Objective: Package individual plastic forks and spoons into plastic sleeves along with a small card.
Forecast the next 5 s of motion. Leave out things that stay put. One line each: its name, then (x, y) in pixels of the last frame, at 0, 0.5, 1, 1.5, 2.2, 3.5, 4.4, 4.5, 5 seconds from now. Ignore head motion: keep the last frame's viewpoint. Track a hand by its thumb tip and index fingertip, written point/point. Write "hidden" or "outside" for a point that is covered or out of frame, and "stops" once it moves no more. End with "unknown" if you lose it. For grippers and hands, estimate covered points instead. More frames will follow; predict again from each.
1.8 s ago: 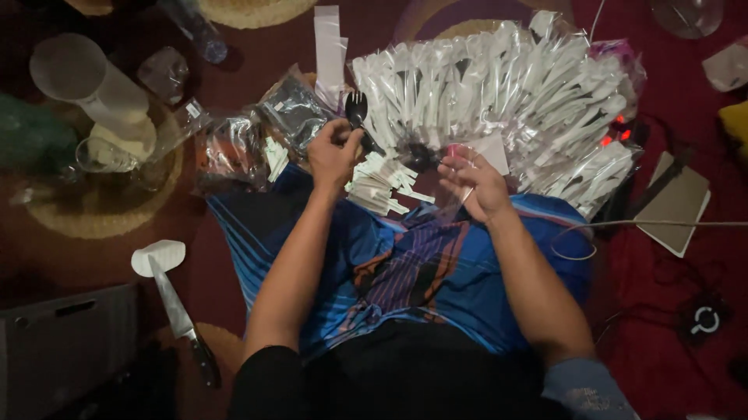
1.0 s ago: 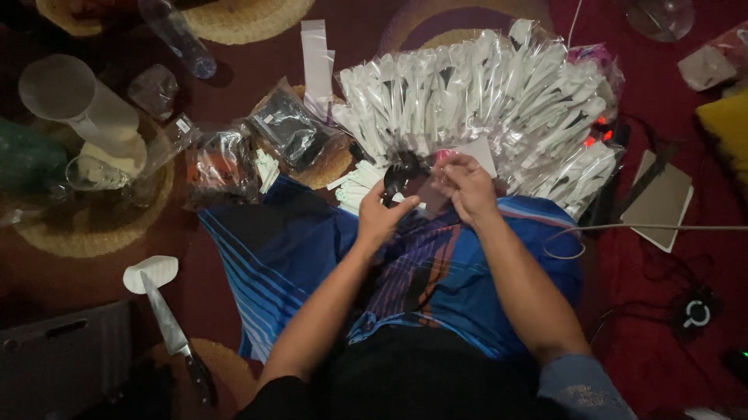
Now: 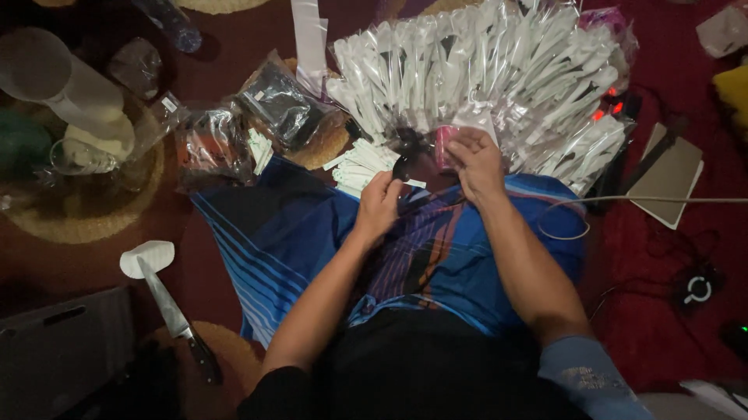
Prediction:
black plastic spork: (397, 175) (380, 165) (306, 156) (243, 142) (267, 145) (370, 178) (424, 172) (423, 172) (416, 174)
white paper napkin: (477, 126) (477, 126) (477, 126) (477, 126) (477, 126) (483, 125) (436, 161) (434, 162) (417, 167)
clear plastic sleeve: (450, 149) (441, 151) (370, 159) (370, 159) hidden hidden hidden hidden hidden
left hand: (398, 180)/(403, 186) (381, 173)/(386, 177) (317, 166)/(313, 166) (263, 152)/(250, 153) (279, 155)/(266, 149) (375, 189)/(375, 183) (422, 187)/(420, 178) (424, 187)/(420, 173) (411, 184)/(404, 186)
right hand: (450, 145)/(464, 132) (437, 162)/(450, 137) (418, 182)/(426, 153) (421, 221)/(421, 198) (412, 204)/(412, 172) (515, 124)/(514, 109) (456, 145)/(458, 124) (450, 149)/(454, 128) (439, 156)/(440, 137)

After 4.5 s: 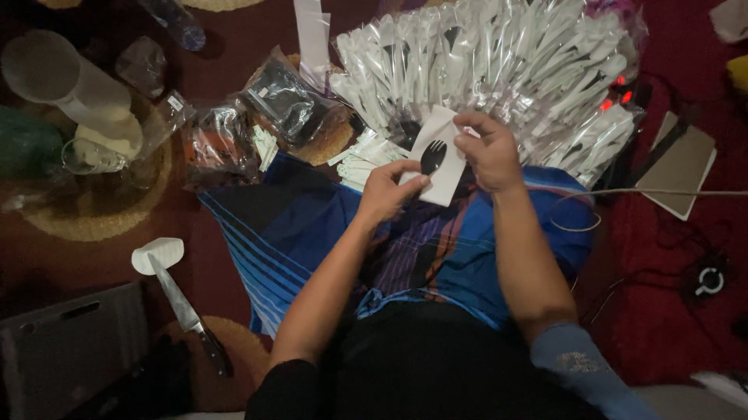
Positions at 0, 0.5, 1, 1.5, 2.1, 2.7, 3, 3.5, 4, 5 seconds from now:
black plastic spork: (428, 165) (421, 167) (413, 166) (412, 165) (412, 179) (411, 185) (413, 186) (409, 189) (411, 187) (405, 189)
white paper napkin: (439, 154) (422, 160) (410, 163) (418, 157) (419, 159) (412, 162) (413, 161) (415, 165) (417, 161) (409, 166)
left hand: (429, 180)/(425, 165) (417, 177)/(410, 180) (410, 171)/(406, 174) (413, 176)/(409, 169) (420, 175)/(408, 163) (401, 161)/(396, 154) (401, 159)/(398, 156) (403, 159)/(397, 153) (405, 164)/(407, 158) (396, 156)/(397, 155)
right hand: (455, 141)/(459, 120) (444, 148)/(445, 130) (422, 159)/(422, 141) (419, 154)/(442, 125) (410, 162)/(414, 152) (403, 171)/(406, 162) (404, 170)/(410, 161) (400, 178)/(405, 166) (407, 171)/(413, 161) (418, 153)/(415, 153)

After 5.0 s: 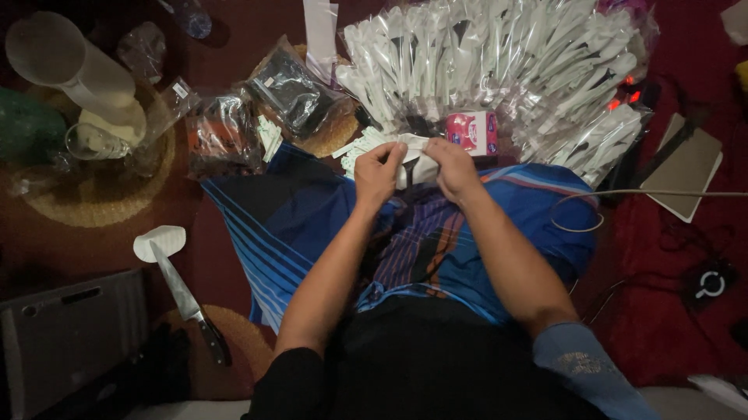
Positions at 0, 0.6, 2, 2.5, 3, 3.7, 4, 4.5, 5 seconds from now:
black plastic spork: (409, 181) (409, 179) (398, 157) (391, 153) (391, 158) (399, 159) (412, 151) (417, 142) (420, 142)
white paper napkin: (415, 157) (410, 149) (400, 146) (393, 143) (394, 149) (402, 153) (409, 138) (416, 132) (421, 130)
left hand: (402, 147)/(403, 146) (406, 149)/(406, 148) (376, 128)/(374, 118) (368, 123)/(369, 114) (381, 129)/(379, 120) (397, 136)/(393, 126) (405, 153)/(400, 142) (397, 160)/(397, 157) (404, 162)/(405, 162)
right hand: (423, 145)/(420, 145) (426, 148)/(425, 139) (408, 159)/(408, 144) (404, 168)/(406, 156) (399, 180)/(398, 157) (393, 190)/(402, 131) (398, 176)/(420, 116) (404, 162)/(435, 109) (405, 153)/(436, 103)

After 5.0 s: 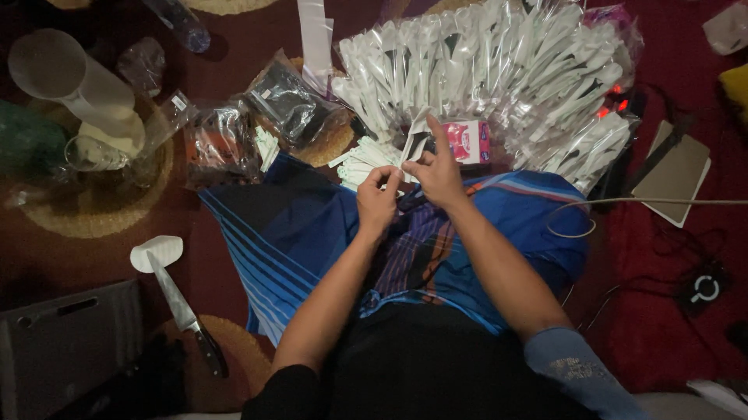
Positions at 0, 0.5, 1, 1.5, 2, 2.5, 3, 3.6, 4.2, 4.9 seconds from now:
black plastic spork: (414, 152) (416, 151) (410, 154) (410, 156) (404, 159) (397, 167) (395, 169) (398, 173) (403, 172) (397, 178)
white paper napkin: (415, 140) (417, 138) (412, 140) (411, 140) (406, 142) (399, 147) (399, 149) (406, 153) (406, 151) (399, 158)
left hand: (399, 171)/(400, 172) (408, 177)/(407, 175) (406, 180)/(392, 162) (400, 177)/(396, 171) (399, 179)/(388, 157) (392, 179)/(388, 156) (394, 177)/(391, 155) (400, 184)/(398, 160) (404, 186)/(400, 162) (399, 172)/(391, 155)
right hand: (400, 163)/(429, 115) (403, 160)/(429, 112) (399, 166)/(422, 121) (399, 167)/(422, 126) (398, 171)/(418, 128) (395, 175)/(404, 135) (404, 167)/(401, 140) (404, 162)/(412, 146) (403, 162)/(416, 142) (401, 171)/(405, 149)

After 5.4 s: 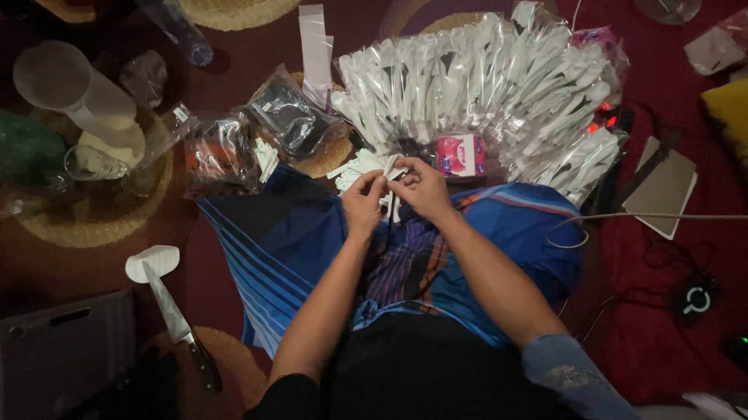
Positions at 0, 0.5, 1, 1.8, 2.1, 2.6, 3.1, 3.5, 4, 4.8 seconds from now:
black plastic spork: (392, 195) (391, 197) (391, 195) (395, 196) (415, 178) (502, 150) (506, 153) (504, 152) (495, 153) (456, 179)
white paper napkin: (393, 178) (391, 181) (391, 180) (395, 179) (416, 160) (517, 136) (520, 138) (514, 138) (505, 136) (453, 170)
clear plastic sleeve: hidden hidden hidden hidden hidden hidden hidden hidden (423, 157) (440, 146)
left hand: (384, 178)/(381, 171) (381, 178)/(380, 173) (383, 180)/(381, 175) (385, 180)/(383, 174) (378, 180)/(374, 172) (355, 179)/(355, 175) (365, 185)/(366, 184) (409, 180)/(408, 170) (430, 168)/(433, 163) (433, 139)/(430, 136)
right hand: (394, 184)/(400, 163) (389, 187)/(394, 164) (389, 185)/(394, 164) (392, 184)/(397, 163) (411, 163)/(421, 144) (516, 129)/(540, 116) (516, 134)/(537, 120) (509, 134)/(533, 119) (502, 134)/(524, 118) (447, 162)/(450, 152)

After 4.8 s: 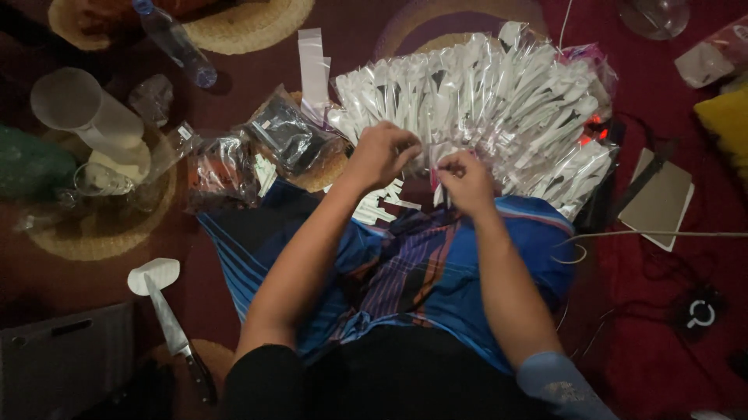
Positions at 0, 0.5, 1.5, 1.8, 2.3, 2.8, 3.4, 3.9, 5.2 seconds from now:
black plastic spork: (446, 190) (444, 186) (451, 184) (445, 190) (449, 206) (454, 209) (446, 219) (447, 216) (397, 208)
white paper napkin: (443, 181) (438, 172) (445, 170) (432, 172) (435, 189) (436, 192) (423, 203) (421, 198) (397, 194)
clear plastic sleeve: (425, 157) (418, 163) (420, 163) (405, 164) (408, 165) (412, 182) (407, 188) (406, 184) (389, 208)
left hand: (418, 151)/(416, 148) (415, 146)/(412, 148) (411, 167)/(406, 163) (402, 170)/(394, 161) (399, 162)/(404, 156) (404, 181)/(407, 176) (405, 175)/(411, 173) (403, 174)/(408, 170) (382, 188)/(395, 199)
right hand: (437, 173)/(440, 164) (446, 156)/(435, 156) (447, 166)/(443, 158) (434, 178)/(428, 168) (436, 185)/(431, 179) (439, 192)/(431, 186) (421, 204)/(415, 200) (425, 202)/(418, 198) (396, 195)/(400, 195)

